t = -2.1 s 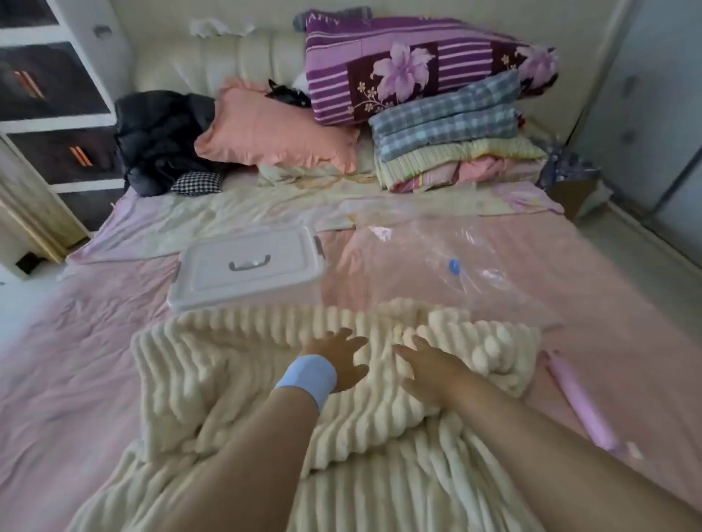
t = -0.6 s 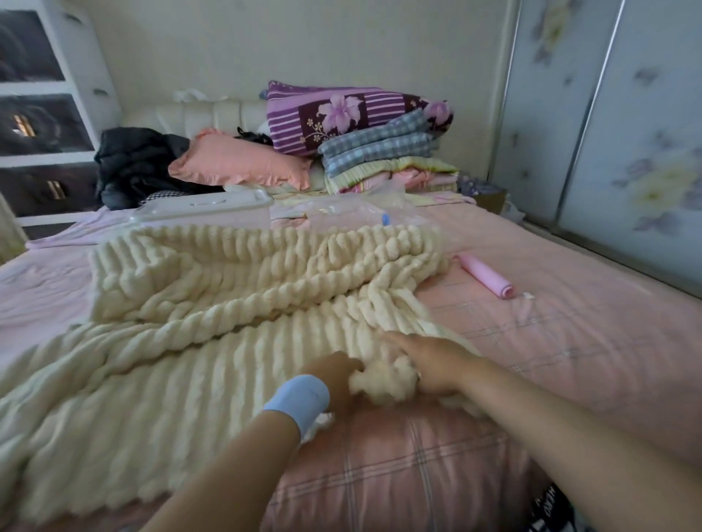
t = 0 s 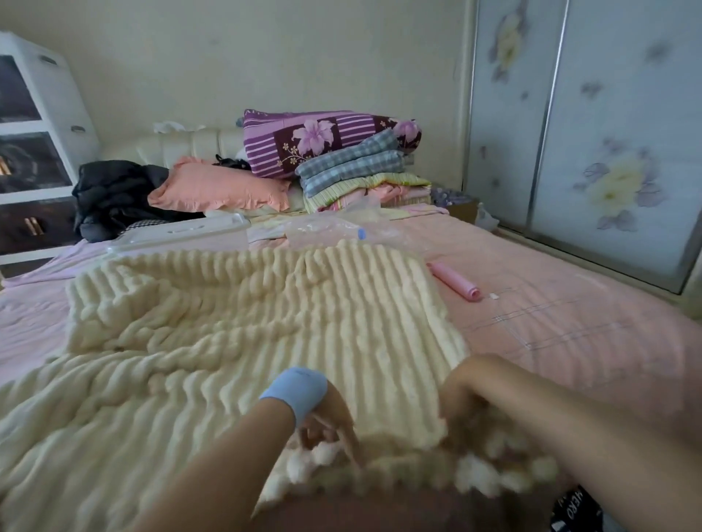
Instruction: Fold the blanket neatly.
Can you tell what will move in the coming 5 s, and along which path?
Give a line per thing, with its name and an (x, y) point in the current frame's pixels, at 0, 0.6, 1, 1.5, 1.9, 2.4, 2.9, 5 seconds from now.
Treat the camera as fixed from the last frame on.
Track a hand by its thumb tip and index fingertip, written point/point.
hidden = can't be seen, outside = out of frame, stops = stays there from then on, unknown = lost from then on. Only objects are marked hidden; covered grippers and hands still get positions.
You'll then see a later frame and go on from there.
cream ribbed fleece blanket: (247, 362) (283, 362) (280, 324) (279, 326) (292, 338) (288, 337) (292, 337) (313, 360)
left hand: (362, 460)/(345, 448) (384, 344)/(382, 304) (361, 294)/(360, 283) (320, 268)/(318, 240) (315, 318)/(316, 299) (316, 290)/(316, 278) (320, 288)/(314, 271) (369, 318)/(371, 303)
right hand: (452, 453)/(461, 443) (472, 353)/(459, 338) (405, 278)/(395, 274) (357, 272)/(347, 253) (345, 301)/(354, 300) (365, 269)/(367, 269) (353, 279)/(353, 269) (397, 298)/(405, 300)

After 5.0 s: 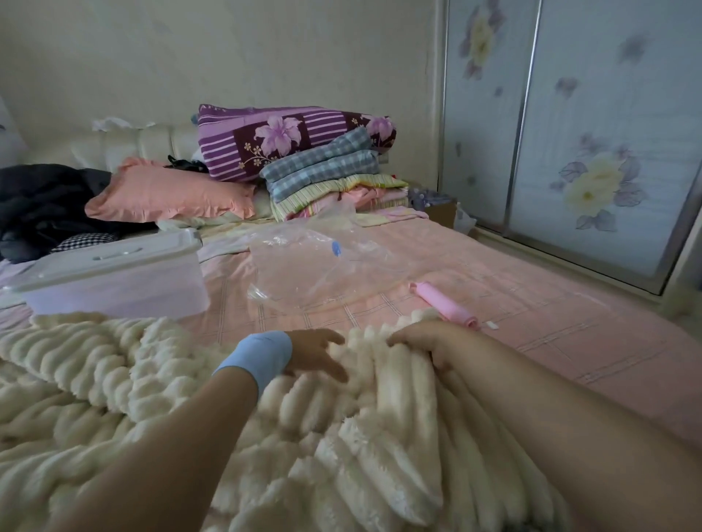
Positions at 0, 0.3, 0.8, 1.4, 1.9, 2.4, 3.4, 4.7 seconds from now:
cream ribbed fleece blanket: (280, 439) (289, 398) (254, 411) (259, 413) (215, 447) (168, 462) (173, 465) (195, 449)
left hand: (351, 383)/(352, 353) (317, 284)/(317, 265) (289, 366)/(293, 337) (261, 318)/(261, 309) (195, 371)/(210, 353) (25, 422)/(35, 404) (15, 383)/(30, 374) (29, 447)/(23, 425)
right hand: (385, 345)/(394, 345) (396, 248)/(411, 243) (325, 378)/(319, 338) (379, 325)/(360, 320) (233, 360)/(239, 351) (143, 364)/(178, 340) (96, 371)/(77, 384) (134, 412)/(136, 377)

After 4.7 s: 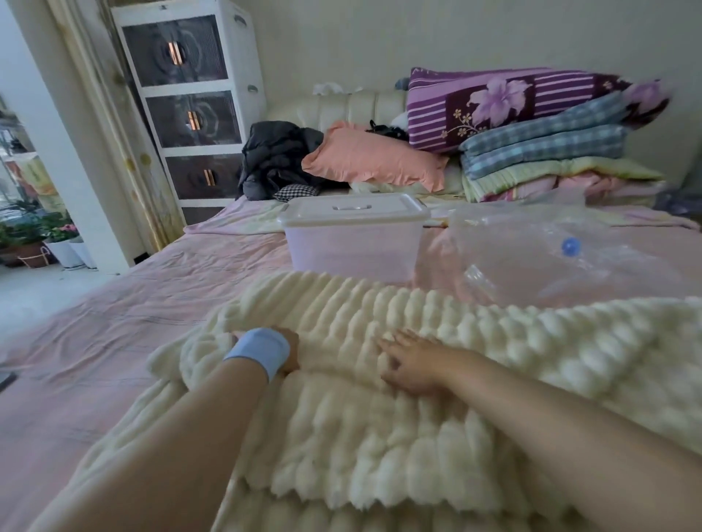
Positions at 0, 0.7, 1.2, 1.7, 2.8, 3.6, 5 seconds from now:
cream ribbed fleece blanket: (406, 422) (495, 517) (520, 507) (515, 408) (521, 450) (475, 421) (446, 443)
left hand: (298, 367)/(288, 344) (574, 524)/(554, 441) (571, 451)/(559, 413) (499, 263)/(488, 251) (549, 420)/(545, 371) (452, 362)/(451, 311) (419, 395)/(436, 361)
right hand: (380, 371)/(376, 334) outside/(677, 441) outside outside outside (560, 377)/(547, 317) (486, 435)/(466, 377)

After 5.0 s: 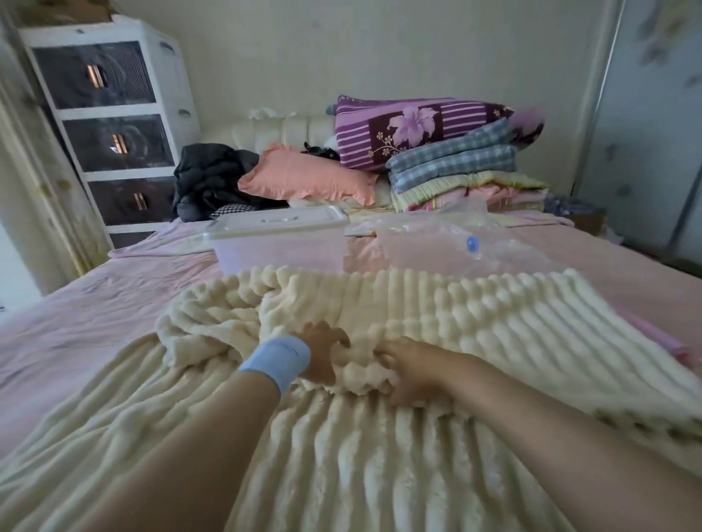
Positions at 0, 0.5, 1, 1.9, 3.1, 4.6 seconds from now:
cream ribbed fleece blanket: (356, 411) (379, 420) (391, 417) (503, 416) (354, 443) (309, 396)
left hand: (331, 373)/(348, 343) (344, 372)/(351, 358) (478, 406)/(475, 374) (656, 381)/(622, 342) (255, 367)/(258, 358) (204, 391)/(214, 347)
right hand: (387, 397)/(374, 353) (451, 403)/(432, 346) (582, 423)/(549, 387) outside (312, 386)/(290, 364) (261, 357)/(260, 341)

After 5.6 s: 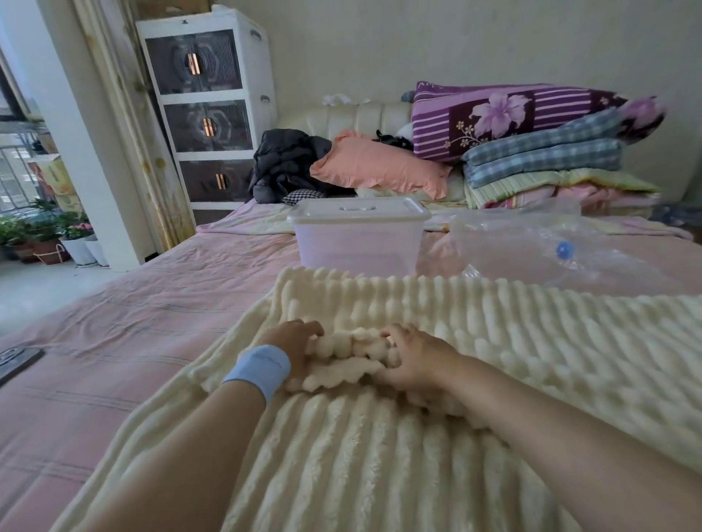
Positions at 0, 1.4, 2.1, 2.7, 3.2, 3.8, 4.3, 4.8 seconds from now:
cream ribbed fleece blanket: (417, 411) (394, 344) (419, 369) (499, 479) (536, 478) (536, 478) (554, 441) (561, 351)
left hand: (308, 358)/(320, 334) (284, 233)/(275, 229) (365, 312)/(363, 297) (565, 460)/(544, 418) outside outside (577, 408)/(583, 387) (523, 208)/(517, 207)
right hand: (372, 367)/(379, 330) (371, 242)/(372, 241) (371, 341)/(392, 314) (575, 445)/(553, 412) outside outside outside outside

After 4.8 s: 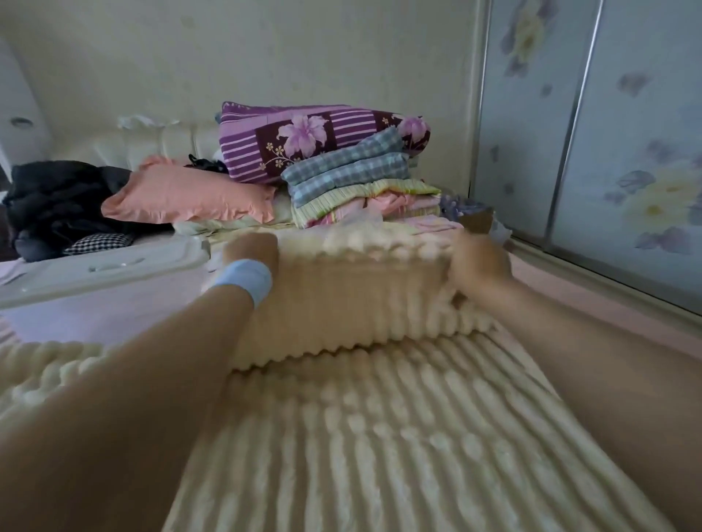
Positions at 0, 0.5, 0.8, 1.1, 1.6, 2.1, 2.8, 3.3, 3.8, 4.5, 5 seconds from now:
cream ribbed fleece blanket: (318, 400) (302, 421) (307, 430) (304, 431) (236, 451) (225, 442) (197, 440) (205, 424) (192, 424) (217, 440) (260, 469)
left hand: (264, 250)/(266, 247) (292, 362)/(304, 330) (289, 403)/(280, 387) (335, 396)/(327, 368) (152, 418)/(150, 403) (26, 398)/(45, 372) outside (44, 366)/(23, 365) (47, 361)/(55, 343) (131, 417)/(128, 383) (227, 435)/(211, 393)
right hand: (457, 249)/(454, 244) (474, 337)/(465, 333) (480, 386)/(478, 370) (418, 383)/(405, 357) (202, 391)/(192, 387) (175, 388)/(168, 372) (86, 348)/(105, 371) (152, 354)/(154, 346) (110, 356)/(126, 322) (169, 386)/(179, 364) (324, 459)/(310, 390)

